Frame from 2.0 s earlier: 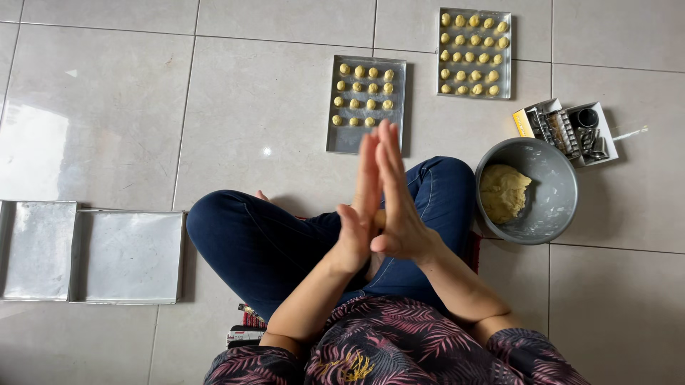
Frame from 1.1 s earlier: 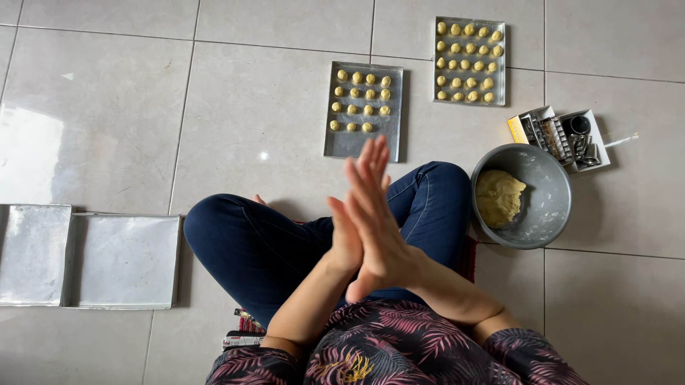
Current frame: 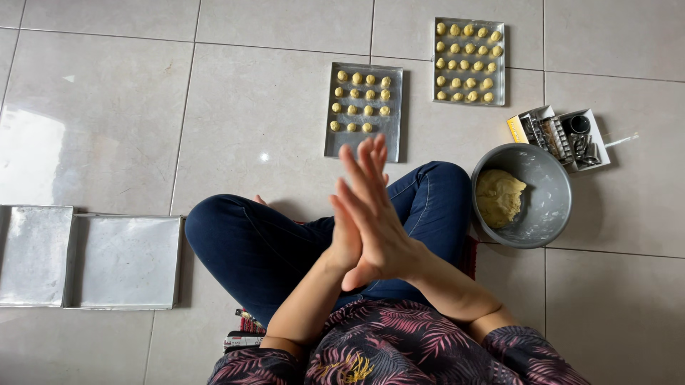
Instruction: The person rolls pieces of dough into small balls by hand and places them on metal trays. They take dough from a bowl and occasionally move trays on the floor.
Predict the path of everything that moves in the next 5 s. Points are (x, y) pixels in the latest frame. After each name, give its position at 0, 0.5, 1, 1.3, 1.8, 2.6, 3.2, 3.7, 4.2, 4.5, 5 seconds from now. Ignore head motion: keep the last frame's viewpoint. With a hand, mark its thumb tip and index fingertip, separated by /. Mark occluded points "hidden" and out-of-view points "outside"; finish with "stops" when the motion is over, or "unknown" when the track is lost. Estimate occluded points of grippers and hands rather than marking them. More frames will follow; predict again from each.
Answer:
small yellow dough ball: (355, 215) (356, 213) (370, 213) hidden hidden (367, 197) (386, 147) (387, 129) stops
left hand: (337, 192)/(364, 141) (298, 197)/(337, 127) (338, 230)/(363, 137) (323, 189)/(359, 134) (300, 180)/(340, 126) (323, 145)/(387, 125) (288, 158)/(329, 138) (286, 165)/(320, 146) (285, 165)/(318, 146) stops
right hand: (341, 299)/(336, 183) (342, 261)/(341, 158) (343, 254)/(344, 151) (353, 244)/(352, 138) (326, 274)/(321, 173) (401, 226)/(375, 124) (378, 152)/(384, 131) (382, 130)/(382, 121) (392, 138)/(388, 121) (387, 150)/(384, 127) (388, 147)/(382, 128)

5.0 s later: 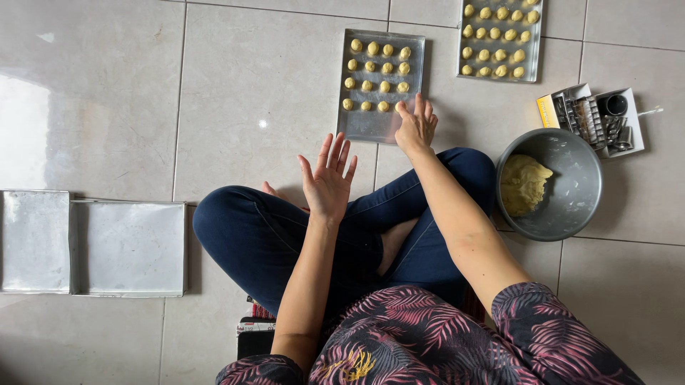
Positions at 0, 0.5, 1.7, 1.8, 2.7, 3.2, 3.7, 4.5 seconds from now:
small yellow dough ball: hidden hidden hidden hidden (549, 185) (532, 189) hidden hidden
left hand: (296, 157)/(330, 134) (341, 151)/(356, 137) (524, 176)/(526, 157) (518, 173)/(525, 152) (516, 179)/(522, 154) (545, 153)/(571, 158) (444, 149)/(462, 139) (398, 245)/(425, 158)
right hand: (406, 127)/(399, 105) (548, 152)/(570, 131) (537, 163)/(545, 165) (540, 166)/(550, 165) (549, 186)/(556, 178) (528, 195)/(538, 186) (447, 210)/(442, 197) (370, 315)/(368, 214)

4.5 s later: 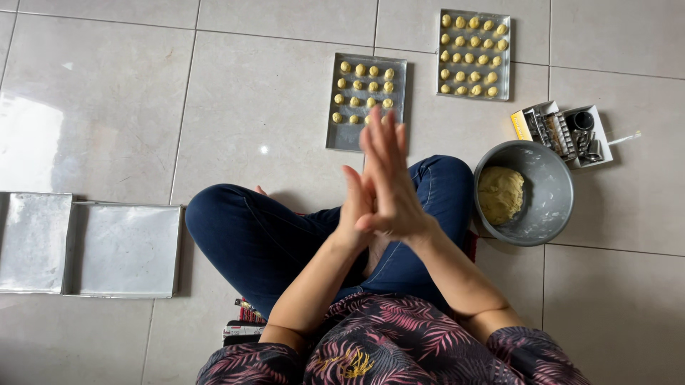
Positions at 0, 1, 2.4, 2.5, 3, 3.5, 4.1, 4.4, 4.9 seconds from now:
small yellow dough ball: hidden (384, 216) (378, 211) (392, 215) (378, 215) (364, 216) (368, 229) (387, 225) (385, 215)
left hand: (347, 204)/(371, 129) (341, 216)/(379, 126) (331, 202)/(375, 122) (358, 204)/(395, 135) (322, 189)/(359, 113) (312, 211)/(347, 118) (333, 209)/(372, 126) (359, 213)/(393, 137) (313, 188)/(354, 108)
right hand: (330, 284)/(326, 184) (399, 255)/(396, 131) (377, 246)/(378, 140) (371, 264)/(371, 148) (361, 298)/(361, 177) (369, 258)/(368, 151) (365, 254)/(395, 158) (381, 273)/(386, 158) (365, 261)/(369, 156)

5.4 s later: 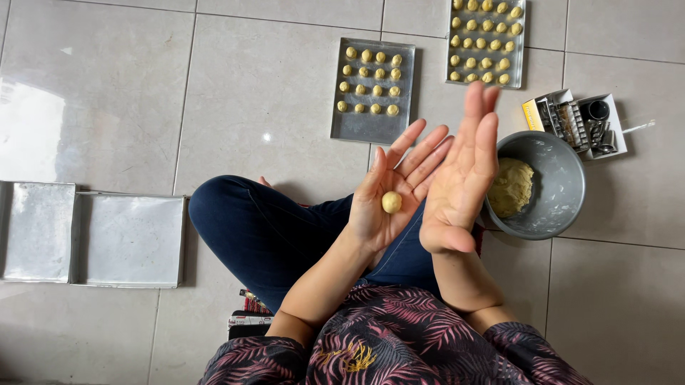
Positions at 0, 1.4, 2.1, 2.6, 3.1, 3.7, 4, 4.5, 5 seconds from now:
small yellow dough ball: (392, 202) hidden (377, 176) (386, 185) (372, 175) (369, 131) (353, 130) (347, 128) (347, 128)
left hand: (377, 149)/(419, 121) (328, 156)/(380, 101) (319, 146)/(365, 98) (338, 154)/(382, 109) (329, 126)/(390, 101) (224, 145)/(257, 117) (222, 147)/(252, 119) (220, 150)/(245, 123) (221, 152)/(243, 125)
right hand: (473, 263)/(498, 114) (372, 214)/(379, 112) (365, 217)/(357, 121) (376, 219)/(376, 108) (366, 216)/(346, 125) (355, 137)/(357, 122) (343, 132)/(342, 122) (351, 135)/(340, 118) (355, 140)/(338, 123)

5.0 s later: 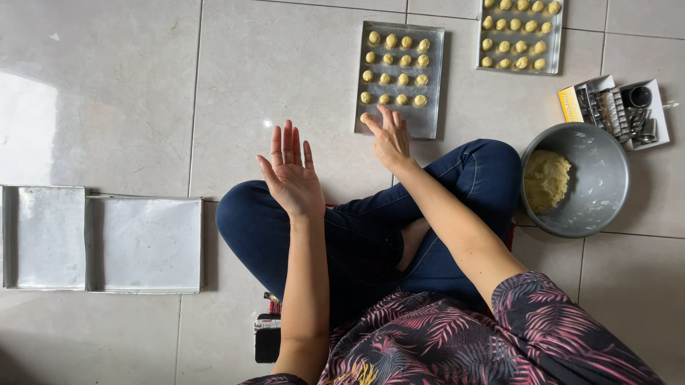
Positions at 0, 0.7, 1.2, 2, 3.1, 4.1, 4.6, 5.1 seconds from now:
left hand: (256, 159)/(277, 127) (331, 156)/(333, 130) (573, 211)/(587, 193) (538, 201)/(545, 183) (542, 204)/(541, 184) (431, 197)/(442, 180) (451, 303)/(474, 219) (405, 234)/(452, 172)
right hand: (382, 134)/(365, 116) (574, 173)/(581, 161) (558, 197)/(562, 192) (571, 192)/(571, 193) (571, 204)/(578, 200) (439, 242)/(432, 236) (424, 367)/(426, 274) (408, 340)/(416, 245)

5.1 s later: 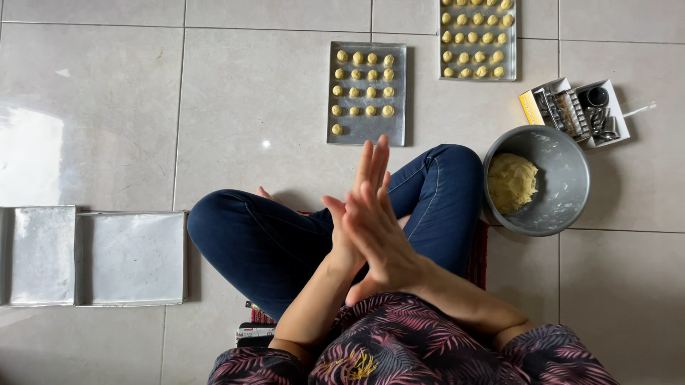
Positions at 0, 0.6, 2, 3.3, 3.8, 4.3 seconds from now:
left hand: (330, 199)/(382, 145) (322, 212)/(370, 139) (342, 187)/(369, 138) (335, 241)/(356, 139) (360, 211)/(393, 161) (323, 249)/(367, 147)
right hand: (348, 307)/(347, 212) (356, 326)/(353, 219) (348, 304)/(349, 211) (370, 285)/(374, 181) (388, 219)/(410, 143) (373, 345)/(361, 263)

